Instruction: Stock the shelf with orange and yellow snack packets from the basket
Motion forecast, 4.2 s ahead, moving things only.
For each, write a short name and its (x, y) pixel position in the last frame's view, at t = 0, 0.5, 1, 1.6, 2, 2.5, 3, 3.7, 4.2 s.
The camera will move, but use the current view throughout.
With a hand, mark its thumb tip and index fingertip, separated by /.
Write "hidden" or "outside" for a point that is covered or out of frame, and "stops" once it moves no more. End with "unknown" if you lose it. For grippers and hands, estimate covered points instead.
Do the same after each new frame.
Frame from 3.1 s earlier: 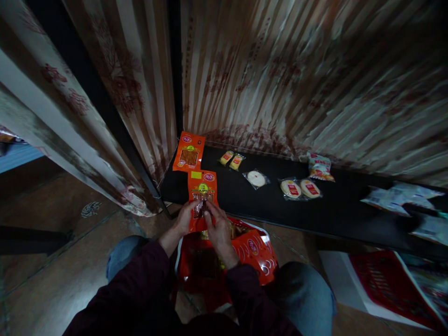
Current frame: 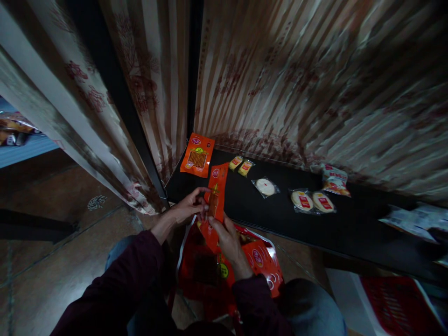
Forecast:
orange snack stick packet: (215, 203) (215, 192) (208, 184) (204, 172) (201, 163) (199, 158) stops
left hand: (209, 209)/(211, 192) (206, 198)/(200, 191) (199, 186)/(198, 184) (191, 175)/(195, 170) (191, 171)/(189, 160) (188, 169)/(189, 161) (187, 168)/(191, 159) (187, 169)/(193, 166) (193, 173)/(195, 166)
right hand: (210, 216)/(208, 203) (215, 203)/(211, 201) (211, 192)/(209, 192) (207, 182)/(207, 179) (207, 172)/(207, 175) (206, 168)/(207, 171) (205, 165)/(206, 168) (204, 170)/(209, 163) (201, 171)/(204, 165)

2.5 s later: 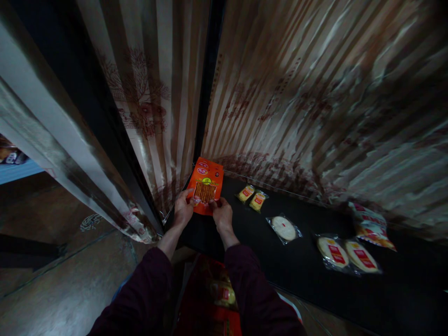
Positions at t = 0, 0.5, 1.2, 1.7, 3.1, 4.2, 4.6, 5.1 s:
orange snack stick packet: (205, 189) (206, 186) (204, 187) (205, 187) (206, 206) stops
left hand: (192, 199)/(193, 189) (191, 198)/(195, 187) (191, 199)/(197, 195) (197, 203)/(199, 195) outside/(222, 335) outside/(209, 318) unknown
right hand: (212, 200)/(212, 203) (211, 196)/(212, 199) (209, 201)/(216, 193) (206, 202)/(209, 195) outside outside outside outside

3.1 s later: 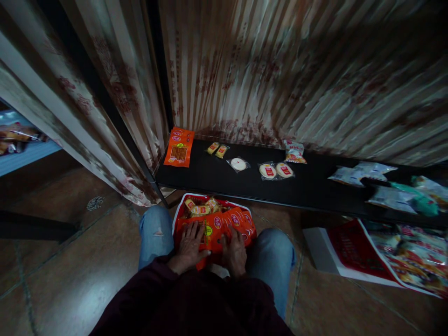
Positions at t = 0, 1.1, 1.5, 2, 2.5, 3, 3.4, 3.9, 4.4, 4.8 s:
orange snack stick packet: (198, 233) (202, 234) (205, 238) (203, 231) (206, 224) (213, 217) (215, 217) (213, 213) (212, 211) (210, 210)
left hand: (208, 253)/(203, 226) (205, 234)/(195, 221) unknown
right hand: (225, 235)/(227, 226) (218, 238)/(219, 231) (221, 239)/(222, 234) (220, 236)/(221, 231) (216, 230)/(214, 227) (225, 222)/(223, 220) (226, 221)/(225, 219) (225, 220)/(222, 217) (219, 219)/(214, 214) (210, 223)/(208, 214)

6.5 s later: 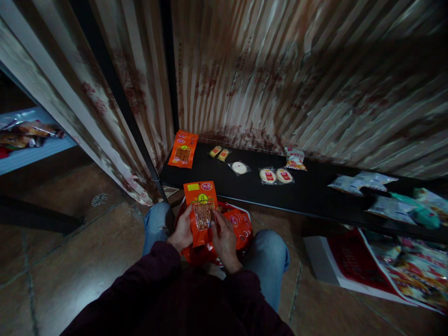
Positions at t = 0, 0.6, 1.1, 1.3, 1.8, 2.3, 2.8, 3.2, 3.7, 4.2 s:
orange snack stick packet: (202, 213) (205, 209) (212, 207) (212, 205) (205, 202) (194, 185) (186, 170) (183, 162) (183, 156) (184, 155)
left hand: (195, 205)/(207, 205) (200, 206)/(211, 205) (208, 219)/(205, 205) (206, 215)/(200, 203) (200, 208)/(198, 202) (187, 192)/(186, 188) (180, 176)/(178, 172) (177, 169)/(175, 162) (173, 162)/(174, 155) (174, 160)/(175, 153)
right hand: (214, 222)/(213, 211) (200, 231)/(209, 209) (215, 219)/(210, 215) (216, 217)/(211, 213) (209, 212)/(207, 211) (200, 195)/(197, 194) (192, 179)/(190, 180) (191, 171)/(189, 172) (190, 164)/(188, 165) (191, 163)/(190, 163)

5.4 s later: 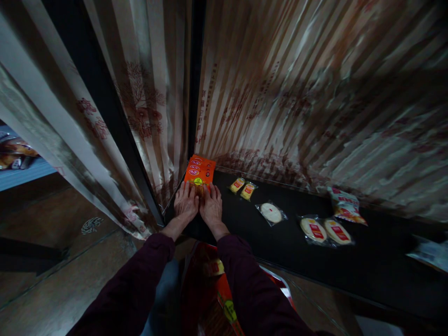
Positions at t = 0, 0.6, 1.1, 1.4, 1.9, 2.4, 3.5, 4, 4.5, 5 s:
orange snack stick packet: (221, 320) (221, 320) (221, 320) (221, 320) (221, 320) (218, 326) (227, 312) (233, 316) (238, 309) (237, 308)
left hand: (196, 197)/(194, 188) (196, 199)/(195, 188) (196, 217)/(199, 207) (204, 250)/(207, 232) (211, 314)/(208, 289) (209, 307)/(208, 302) (214, 304)/(209, 302) (223, 324)/(218, 310) (233, 335)/(225, 305) (229, 317)/(223, 289)
right hand: (203, 198)/(204, 187) (202, 196)/(202, 187) (214, 229)/(208, 217) (227, 274)/(218, 260) outside/(233, 314) outside/(245, 322) outside/(245, 330) outside/(252, 332) outside/(260, 321) outside/(251, 334)

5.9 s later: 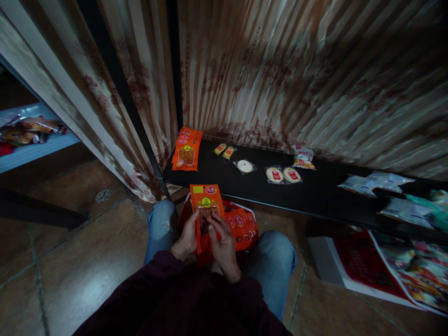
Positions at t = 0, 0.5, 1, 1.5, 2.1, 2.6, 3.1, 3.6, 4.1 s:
orange snack stick packet: (208, 217) (207, 218) (210, 213) (217, 214) (211, 211) (200, 192) (191, 174) (188, 162) (186, 158)
left hand: (201, 209)/(209, 209) (197, 208)/(210, 208) (203, 210)/(213, 208) (215, 225)/(213, 207) (206, 213)/(201, 209) (190, 195)/(190, 193) (183, 177)/(182, 176) (180, 164)/(179, 162) (178, 163)/(180, 160)
right hand: (211, 227)/(207, 219) (219, 225)/(217, 214) (204, 230)/(215, 214) (218, 222)/(211, 220) (218, 215)/(213, 213) (205, 201)/(204, 198) (197, 181)/(197, 178) (194, 168)/(194, 164) (192, 165)/(193, 161)

